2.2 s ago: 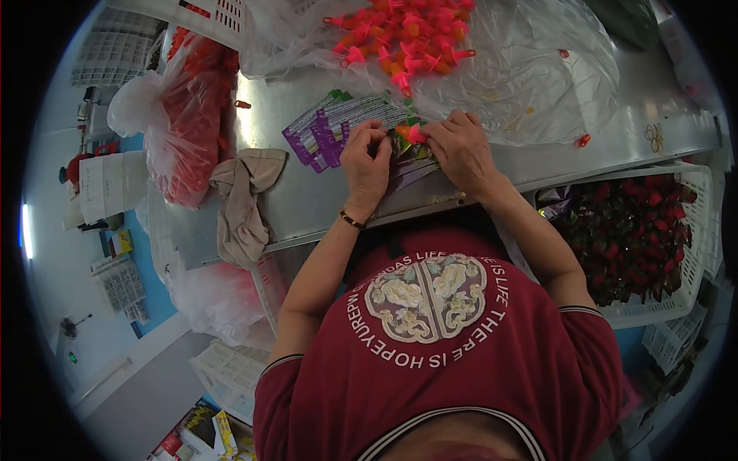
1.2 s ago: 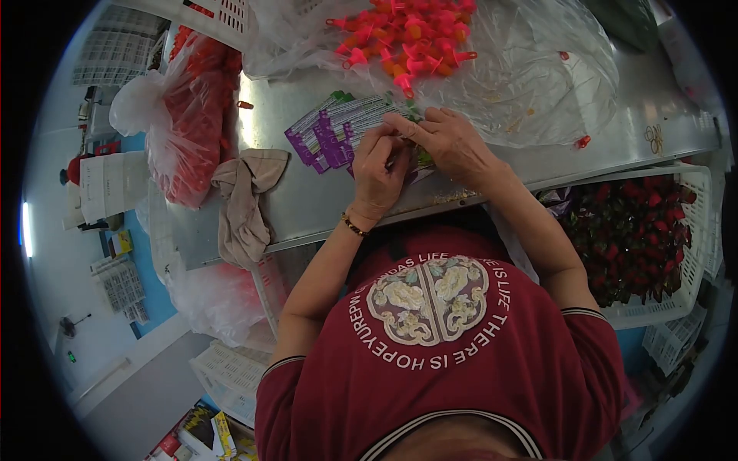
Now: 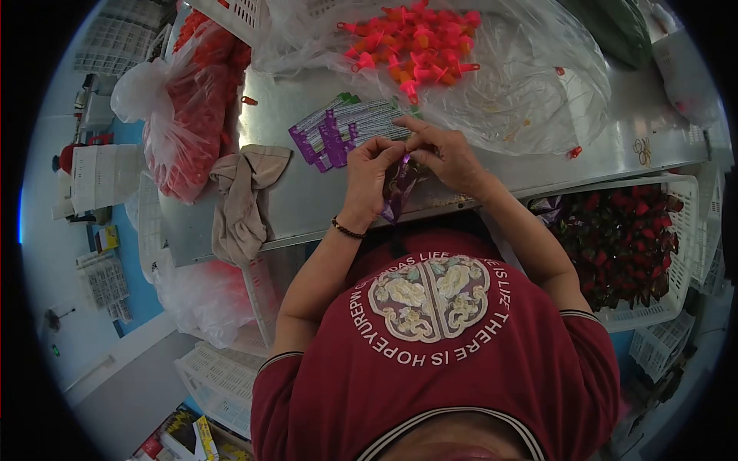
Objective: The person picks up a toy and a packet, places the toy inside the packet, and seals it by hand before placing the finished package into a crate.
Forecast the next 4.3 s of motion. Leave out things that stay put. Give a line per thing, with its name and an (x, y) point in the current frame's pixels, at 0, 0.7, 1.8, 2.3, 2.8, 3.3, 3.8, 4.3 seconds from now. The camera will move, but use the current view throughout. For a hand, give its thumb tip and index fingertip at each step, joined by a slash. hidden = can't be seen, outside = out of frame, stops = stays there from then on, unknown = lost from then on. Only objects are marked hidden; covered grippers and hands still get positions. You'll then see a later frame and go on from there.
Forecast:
purple and green foil packet: (402, 180) (401, 174) (448, 123) (444, 147) (435, 145) (428, 149) (431, 140) (427, 130)
left hand: (402, 145)/(402, 147) (397, 143)/(400, 145) (398, 132)/(378, 100) (439, 147)/(443, 132) (438, 149)/(438, 137) (428, 139)/(432, 129) (438, 158)/(435, 127) (420, 128)/(418, 115)
right hand: (417, 153)/(408, 140) (414, 161)/(405, 143) (474, 115)/(472, 111) (469, 117)/(462, 112) (470, 122)/(467, 111) (447, 124)/(442, 118) (452, 112)/(444, 107) (440, 129)/(437, 122)

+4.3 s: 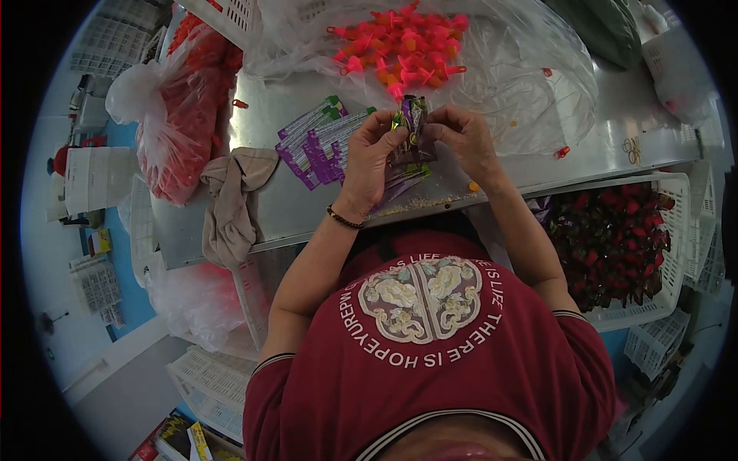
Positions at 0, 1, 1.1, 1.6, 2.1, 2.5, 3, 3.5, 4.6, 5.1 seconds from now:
purple and green foil packet: (412, 130) (412, 126) (412, 128) (418, 139) (412, 142) (408, 142) (435, 129) (614, 167) (543, 227) hidden
left hand: (404, 128)/(403, 116) (395, 120)/(394, 119) (399, 121)/(398, 122) (397, 124)/(397, 127) (395, 118)/(400, 124) (386, 118)/(385, 122) (404, 143)/(407, 148) (366, 135)/(371, 141) (379, 162)/(376, 151) (385, 167)/(387, 158)
right hand: (425, 130)/(423, 123) (429, 113)/(428, 113) (429, 117)/(427, 116) (427, 108)/(427, 108) (423, 113)/(420, 113) (414, 113)/(411, 113) (438, 93)/(436, 91) (633, 151)/(631, 152) (544, 240)/(541, 254) (450, 73)/(448, 57)

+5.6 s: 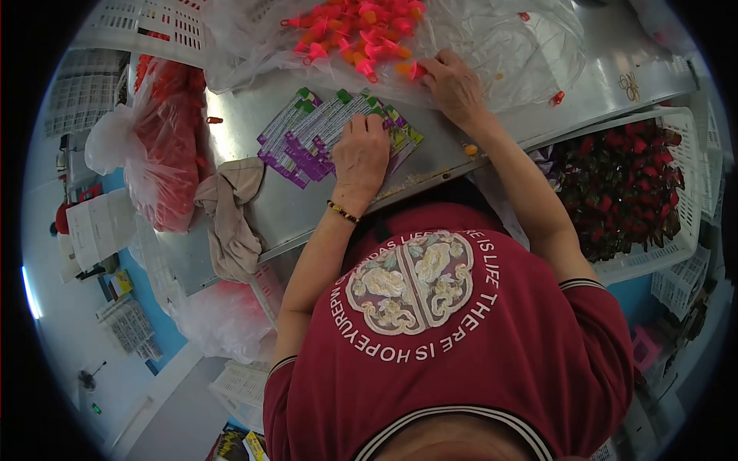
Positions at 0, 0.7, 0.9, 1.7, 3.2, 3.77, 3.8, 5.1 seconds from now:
pink and orange plastic toy: (411, 70) (384, 121) (383, 115) (379, 121) hidden hidden hidden hidden
purple and green foil packet: (376, 133) (384, 149) (386, 149) (383, 149) (357, 119) (356, 112) (356, 111) (361, 120)
left hand: (377, 133)/(375, 128) (365, 132)/(361, 131) (367, 133)/(363, 130) (365, 131)/(361, 128) (323, 113)/(326, 116) (320, 112)/(324, 116) (319, 112)/(323, 115) (326, 110)/(327, 113)
right hand: (426, 75)/(423, 63) (398, 128)/(399, 121) (395, 125)/(397, 117) (389, 124)/(373, 105) (373, 90)/(369, 94) (374, 86)/(366, 85) (374, 85)/(366, 86) (362, 92)/(354, 87)

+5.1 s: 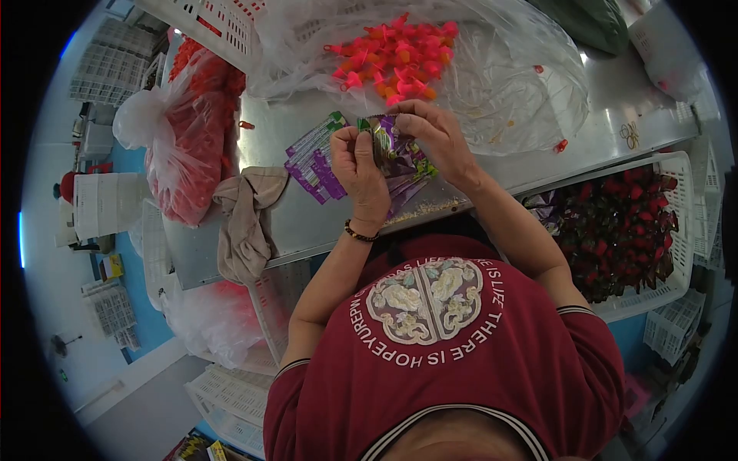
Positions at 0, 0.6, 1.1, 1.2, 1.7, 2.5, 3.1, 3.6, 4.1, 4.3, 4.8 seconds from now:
purple and green foil packet: (391, 145) (444, 101) (594, 191) (594, 216) (555, 229) (550, 228) hidden hidden hidden hidden hidden
pink and orange plastic toy: hidden hidden hidden hidden hidden hidden hidden (427, 118) (421, 127) (442, 121) (461, 129)
left hand: (362, 132)/(362, 135) (349, 141)/(356, 135) (373, 145)/(376, 141) (376, 144)/(379, 139) (375, 152)/(381, 148) (391, 159)/(392, 149) (398, 166)/(396, 157) (406, 168)/(402, 159) (411, 168)/(407, 159) (404, 156)/(401, 150) (400, 157)/(395, 152)
right hand: (397, 121)/(390, 116) (456, 85)/(458, 80) (608, 175)/(605, 173) (610, 212)/(607, 210) (542, 243)/(537, 241) (550, 240)/(547, 251) (426, 78)/(426, 69) (432, 109)/(434, 102) (421, 130)/(420, 120) (439, 121)/(443, 113) (469, 134)/(469, 124)

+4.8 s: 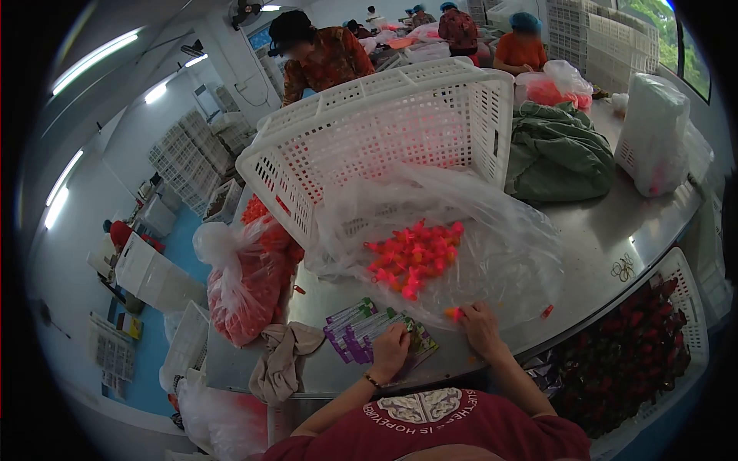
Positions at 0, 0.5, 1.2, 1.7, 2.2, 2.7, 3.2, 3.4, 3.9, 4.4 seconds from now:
pink and orange plastic toy: (455, 313) (414, 335) (416, 323) (418, 327) (418, 331) hidden hidden hidden hidden hidden
purple and green foil packet: (408, 342) (405, 350) (411, 342) (412, 345) (414, 346) (408, 343) (405, 334) (404, 333) (402, 318) (403, 322)
left hand: (408, 335)/(404, 332) (397, 328)/(395, 326) (404, 331)/(400, 330) (403, 330)/(399, 329) (406, 334)/(404, 331) (400, 322)/(399, 320) (398, 321)/(402, 321) (396, 320)/(394, 319) (391, 306)/(387, 305) (393, 309)/(389, 306)
right hand: (462, 317)/(462, 309) (426, 337)/(422, 330) (429, 326)/(425, 319) (433, 327)/(426, 321) (426, 325)/(421, 317) (411, 323)/(410, 296) (411, 324)/(404, 298) (416, 320)/(411, 293) (411, 300)/(406, 296) (408, 306)/(406, 302)

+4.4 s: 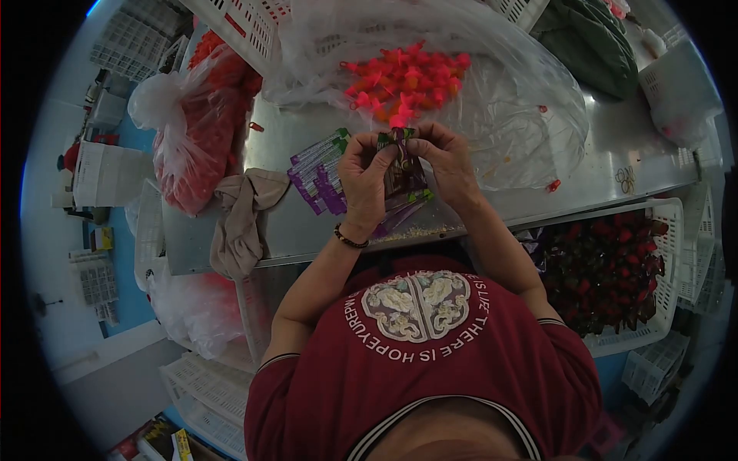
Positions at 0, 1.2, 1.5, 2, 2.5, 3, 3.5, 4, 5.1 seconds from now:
purple and green foil packet: (401, 164) (405, 155) (407, 159) (408, 167) (426, 162) (462, 121) (426, 139) (422, 136) (425, 155)
left hand: (390, 144)/(384, 140) (389, 145)/(386, 147) (392, 145)/(384, 146) (394, 147)/(389, 147) (370, 140)/(379, 139) (377, 143)/(378, 129) (425, 169)/(428, 148) (421, 172)/(423, 148) (421, 173)/(430, 159)
right hand: (410, 141)/(406, 137) (417, 145)/(416, 142) (428, 134)/(425, 126) (422, 140)/(416, 139) (433, 133)/(434, 137) (458, 106)/(462, 104) (440, 108)/(439, 104) (446, 102)/(441, 90) (442, 134)/(440, 133)

